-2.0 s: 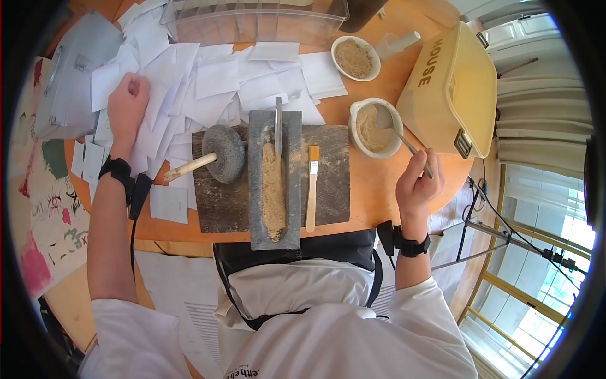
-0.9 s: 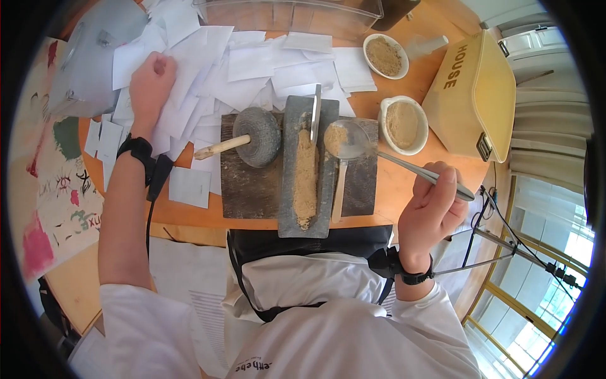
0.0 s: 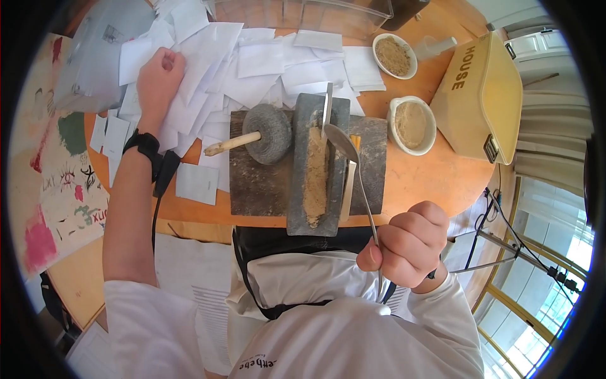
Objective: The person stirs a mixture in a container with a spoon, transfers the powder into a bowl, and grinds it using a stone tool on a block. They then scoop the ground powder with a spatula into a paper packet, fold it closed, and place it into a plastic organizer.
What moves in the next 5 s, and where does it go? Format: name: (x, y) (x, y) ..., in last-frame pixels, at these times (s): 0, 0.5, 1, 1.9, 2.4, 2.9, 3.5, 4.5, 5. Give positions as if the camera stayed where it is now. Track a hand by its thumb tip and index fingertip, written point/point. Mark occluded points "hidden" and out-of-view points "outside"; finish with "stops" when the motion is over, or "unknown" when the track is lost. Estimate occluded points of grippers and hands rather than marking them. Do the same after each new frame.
metal spoon: (365, 196) (454, 152) (436, 143) stops
thin metal spatula: (327, 111) (327, 111) (327, 111) (327, 111) (328, 121) (335, 124) (323, 147) (325, 96) (322, 125)
right hand: (362, 232)/(389, 253) (485, 173)/(462, 190) (461, 154)/(443, 176) (359, 103)/(360, 91) (337, 96)/(339, 93) (360, 109)/(363, 103) (328, 108)/(330, 106) (335, 48)/(336, 48) (328, 79)/(330, 79)

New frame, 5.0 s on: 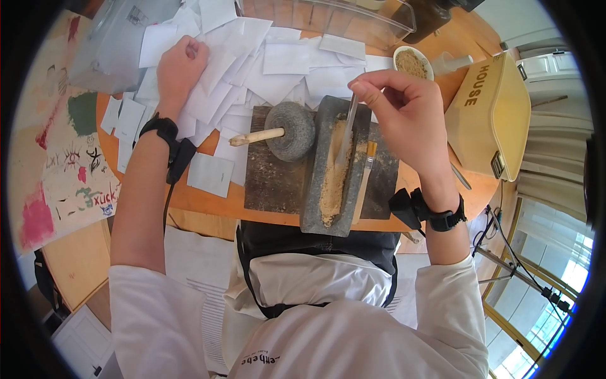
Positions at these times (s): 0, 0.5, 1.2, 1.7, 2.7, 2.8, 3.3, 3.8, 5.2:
thin metal spatula: (347, 128) (364, 101) (387, 165) (394, 178) (369, 139) (365, 141) (366, 153) stops
stone grinding wheel with wooden axle: (289, 132) (289, 132) (289, 132) (289, 132) (289, 132) (289, 132) (289, 132) (289, 132) (326, 169)
left hand: (204, 46)/(195, 51) (203, 45)/(193, 51) (203, 46)/(194, 51) (203, 45)/(194, 50) (201, 43)/(194, 51) (201, 44)/(194, 52) (207, 44)/(200, 50) (259, 101)/(253, 85) (280, 188)/(266, 191)
right hand: (356, 85)/(357, 85) (380, 59)/(378, 58) (408, 167)/(423, 169) (431, 176)/(435, 173) (378, 109)/(377, 107) (378, 110)/(378, 106) (414, 234)/(421, 224) (413, 246)/(420, 238) (393, 224)/(401, 204)

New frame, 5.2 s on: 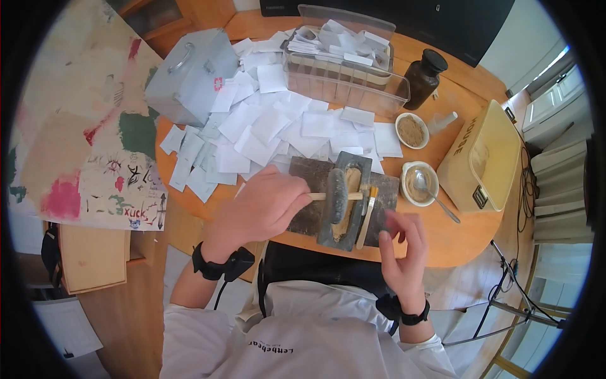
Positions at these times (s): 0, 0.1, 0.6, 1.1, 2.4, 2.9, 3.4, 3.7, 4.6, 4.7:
stone grinding wheel with wooden axle: (337, 196) (349, 202) (348, 207) (347, 209) (353, 170) (347, 180) (344, 198) (341, 206) (343, 198) (344, 192)
left hand: (307, 199)/(297, 202) (320, 202)/(311, 205) (326, 198)/(315, 201) (336, 193)/(324, 201) (352, 132)/(336, 149) (340, 145)/(337, 136) (333, 167)/(331, 138) (328, 176)/(324, 146) (328, 169)/(327, 134) (330, 163)/(328, 128)
right hand: (382, 235)/(386, 217) (386, 219)/(388, 201) (369, 209)/(367, 209) (374, 214)/(374, 216) (375, 153)/(377, 174) (371, 165)/(375, 187) (367, 186)/(370, 208) (365, 197)/(367, 218) (366, 186)/(372, 205) (367, 179)/(372, 200)

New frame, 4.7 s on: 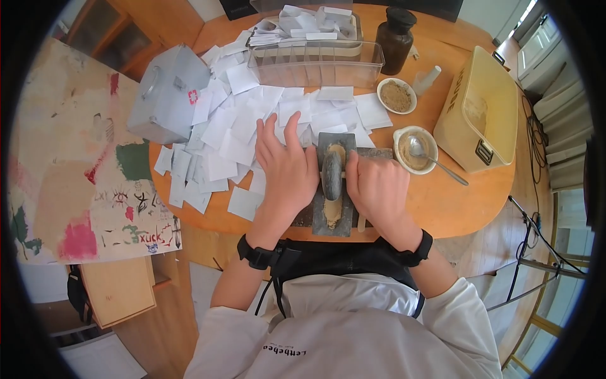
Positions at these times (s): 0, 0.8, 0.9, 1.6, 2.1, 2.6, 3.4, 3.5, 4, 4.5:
stone grinding wheel with wooden axle: (331, 175) (333, 163) (333, 166) (331, 196) (332, 199) (332, 176) (333, 165) (333, 167) (332, 190) (331, 204)
right hand: (350, 156)/(362, 178) (352, 143)/(363, 165) (352, 147)/(363, 170) (351, 178)/(359, 201) (350, 182)/(358, 205) (348, 156)/(358, 180) (354, 142)/(360, 165) (354, 145)/(360, 169) (352, 171)/(359, 196) (351, 187)/(359, 211)

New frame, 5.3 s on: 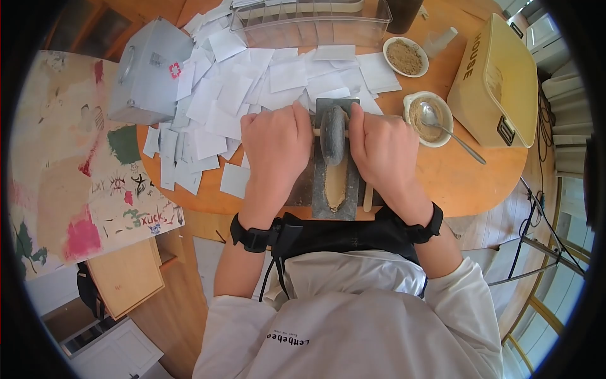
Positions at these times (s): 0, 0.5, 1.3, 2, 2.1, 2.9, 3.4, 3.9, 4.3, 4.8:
stone grinding wheel with wooden axle: (333, 135) (334, 139) (334, 183) (335, 140) (335, 135) (338, 153) (334, 184) (336, 155) (333, 132) (337, 150)
left hand: (296, 114)/(290, 123) (299, 116)/(296, 132) (297, 159)/(296, 175) (300, 122)/(296, 139) (300, 116)/(295, 134) (304, 135)/(301, 153) (299, 165)/(298, 182) (304, 136)/(302, 153) (300, 113)/(298, 129) (302, 130)/(299, 147)
right hand: (351, 110)/(364, 139) (350, 117)/(363, 145) (355, 165)/(366, 190) (358, 118)/(369, 144) (360, 112)/(371, 138) (367, 133)/(374, 154) (364, 166)/(371, 188) (366, 137)/(373, 159) (365, 111)/(374, 136) (365, 130)/(371, 152)

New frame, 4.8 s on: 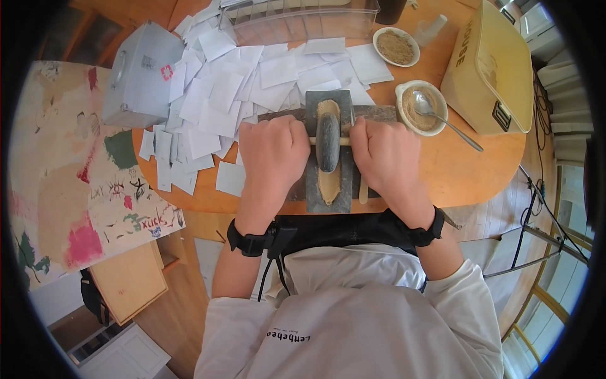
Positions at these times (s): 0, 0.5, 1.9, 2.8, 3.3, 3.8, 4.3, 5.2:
stone grinding wheel with wooden axle: (329, 142) (326, 176) (328, 135) (328, 153) (326, 119) (329, 134) (328, 170) (326, 123)
left hand: (292, 124)/(290, 141) (290, 157)/(291, 176) (290, 116)/(289, 132) (290, 136)/(293, 153) (285, 103)/(287, 123) (289, 117)/(288, 135) (288, 152)/(290, 170) (285, 108)/(286, 127)
right hand: (356, 121)/(363, 143) (353, 159)/(361, 180) (353, 113)/(363, 137) (355, 134)/(363, 157) (352, 97)/(364, 122) (352, 112)/(362, 136) (352, 152)/(361, 174) (352, 102)/(364, 127)

